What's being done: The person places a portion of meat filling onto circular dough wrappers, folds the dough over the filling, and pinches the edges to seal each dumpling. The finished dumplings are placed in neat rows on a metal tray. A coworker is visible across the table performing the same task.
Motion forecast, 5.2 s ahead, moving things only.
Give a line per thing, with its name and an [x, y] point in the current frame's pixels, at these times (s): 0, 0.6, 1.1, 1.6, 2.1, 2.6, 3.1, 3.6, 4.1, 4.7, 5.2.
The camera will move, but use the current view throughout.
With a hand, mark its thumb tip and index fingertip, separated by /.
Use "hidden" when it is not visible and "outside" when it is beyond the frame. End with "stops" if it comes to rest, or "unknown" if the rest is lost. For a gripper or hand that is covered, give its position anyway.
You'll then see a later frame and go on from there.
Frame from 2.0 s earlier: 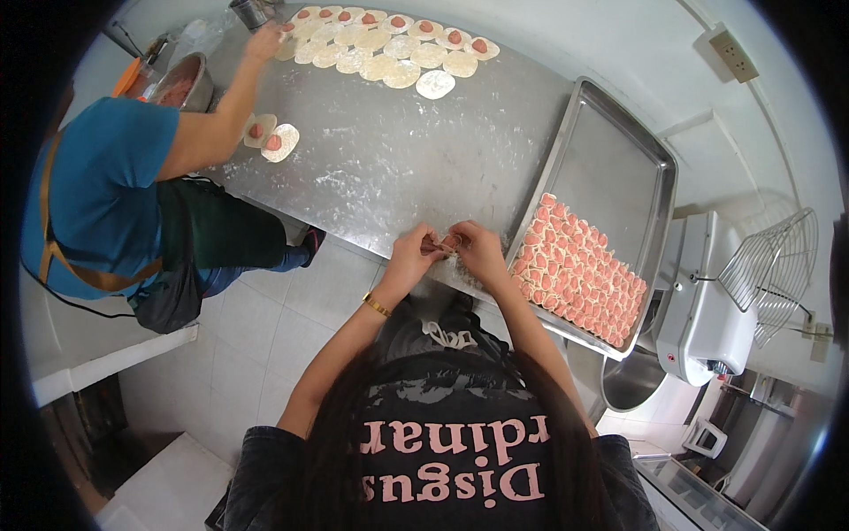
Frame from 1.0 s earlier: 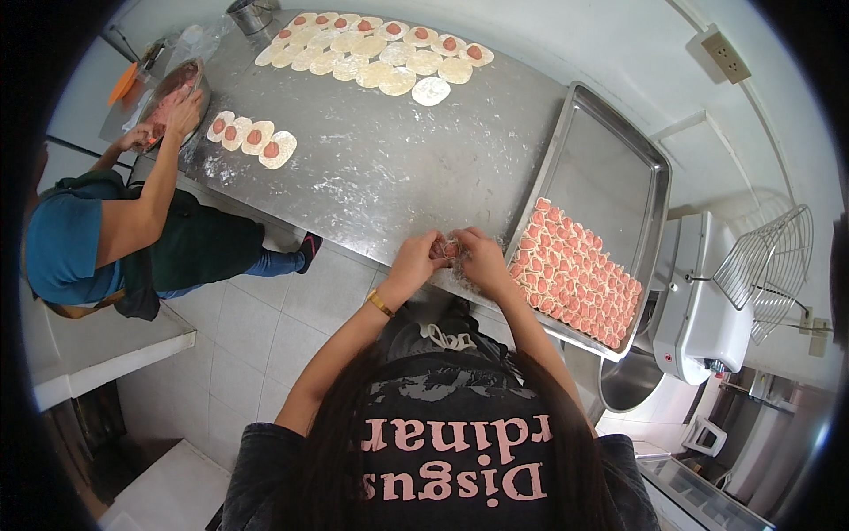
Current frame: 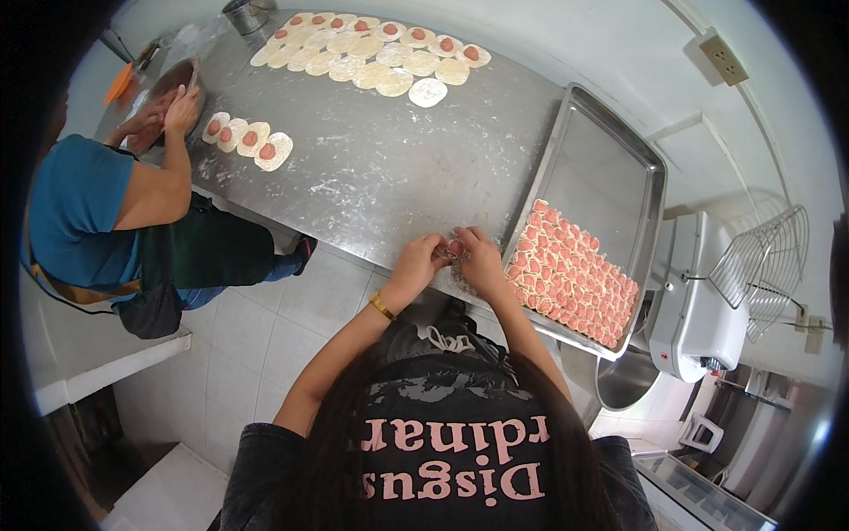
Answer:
open-topped meat dumpling: [452, 250] [455, 249] [450, 249] [599, 239] [589, 235] [589, 245] [597, 248] [599, 250] hidden hidden hidden
round dough wrapper with meat filling: [273, 151] [273, 151] [273, 151] [268, 150] [328, 188] [345, 198] [352, 205] [349, 207] [416, 211] [436, 234] [443, 229]
left hand: [446, 258]/[445, 245] [446, 256]/[442, 245] [360, 212]/[358, 205] [261, 162]/[252, 169] [320, 202]/[312, 207] [333, 213]/[324, 217] [339, 217]/[329, 217] [329, 214]/[325, 209] [389, 206]/[393, 199] [416, 240]/[426, 225] [425, 232]/[428, 225]
right hand: [462, 249]/[456, 237] [466, 251]/[459, 235] [454, 253]/[449, 237] [589, 245]/[597, 230] [590, 241]/[589, 230] [593, 252]/[588, 245] [601, 250]/[593, 243] [603, 251]/[594, 242] [506, 208]/[497, 201] [452, 235]/[444, 224] [454, 230]/[450, 224]

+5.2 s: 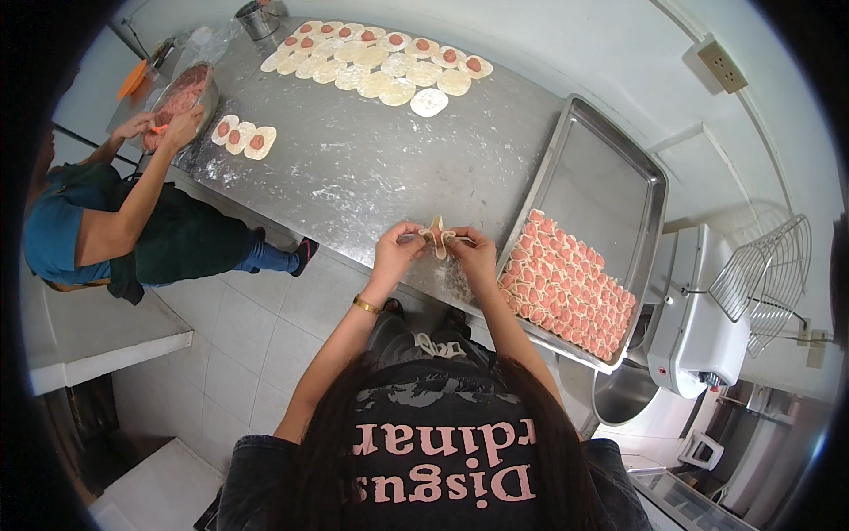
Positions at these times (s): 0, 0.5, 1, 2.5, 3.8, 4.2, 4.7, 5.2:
round dough wrapper with meat filling: [438, 236] [438, 243] [438, 261] [443, 266] [445, 263] [449, 263] [567, 235] [599, 254]
left hand: [422, 239]/[425, 232] [425, 252]/[424, 241] [436, 270]/[431, 256] [440, 276]/[436, 264] [444, 273]/[441, 261] [441, 270]/[439, 259] [401, 268]/[399, 258] [412, 274]/[408, 265]
right hand: [450, 238]/[446, 232] [453, 251]/[453, 240] [451, 262]/[448, 251] [452, 269]/[450, 263] [455, 267]/[452, 258] [456, 267]/[450, 253] [560, 244]/[569, 226] [599, 258]/[600, 248]

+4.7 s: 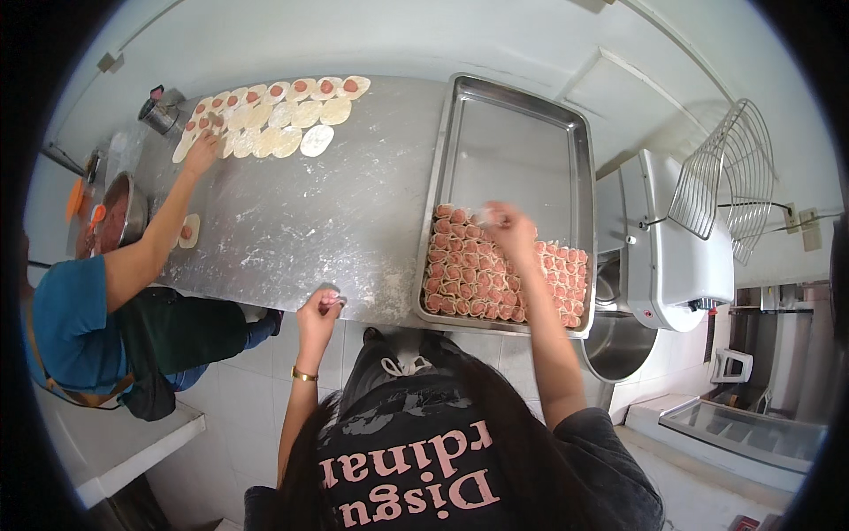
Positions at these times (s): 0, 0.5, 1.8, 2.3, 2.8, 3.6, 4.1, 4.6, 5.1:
round dough wrapper with meat filling: [487, 216] [536, 222] [551, 235] [546, 233] [542, 232] hidden hidden hidden hidden
round dough wrapper with meat filling: [188, 231] [188, 231] [188, 231] [191, 229] [217, 244] [349, 267] [346, 261] [346, 268] [356, 278]
left hand: [339, 304]/[334, 296] [349, 307]/[343, 299] [206, 257]/[204, 258] [191, 241]/[189, 247] [208, 257]/[212, 243] [338, 275]/[344, 261] [346, 269]/[344, 264] [347, 278]/[344, 266] [360, 287]/[353, 277]
right hand: [483, 228]/[486, 207] [537, 226]/[536, 215] [549, 232]/[544, 229] [549, 234]/[543, 226] [544, 235]/[537, 227] [372, 260]/[369, 255] [370, 259]/[367, 253] [375, 268]/[373, 260] [375, 275]/[371, 263]

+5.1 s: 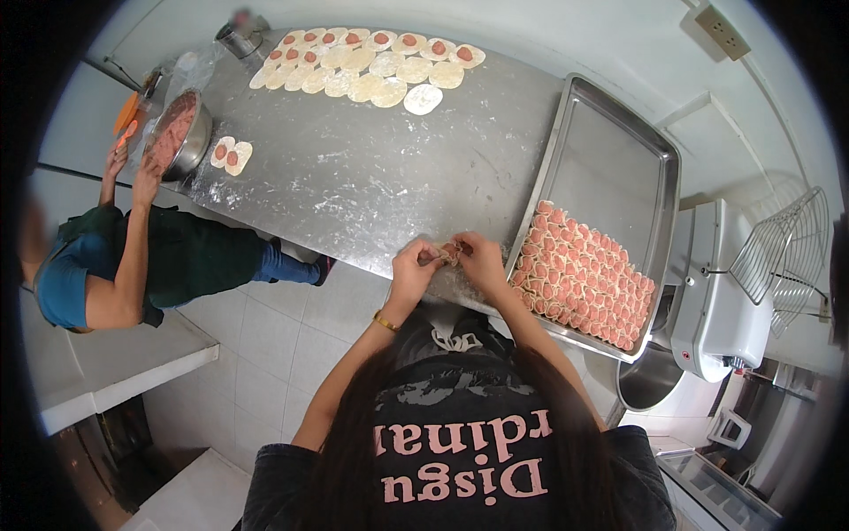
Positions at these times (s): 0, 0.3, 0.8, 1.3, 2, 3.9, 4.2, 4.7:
round dough wrapper with meat filling: [448, 252] [449, 255] [449, 254] [445, 253] [452, 254] [464, 255] [583, 238] [629, 249]
round dough wrapper with meat filling: [237, 158] [237, 158] [237, 158] [237, 158] [237, 158] [237, 158] [237, 163] [302, 189]
left hand: [437, 259]/[433, 248] [446, 262]/[437, 250] [446, 265]/[436, 252] [446, 264]/[440, 250] [447, 261]/[441, 250] [237, 177]/[236, 182] [229, 167]/[232, 172] [276, 199]/[278, 183]
right hand: [457, 252]/[455, 238] [465, 255]/[457, 245] [461, 253]/[455, 248] [454, 254]/[450, 249] [467, 256]/[459, 240] [477, 265]/[472, 251] [581, 248]/[586, 233] [626, 255]/[629, 242]

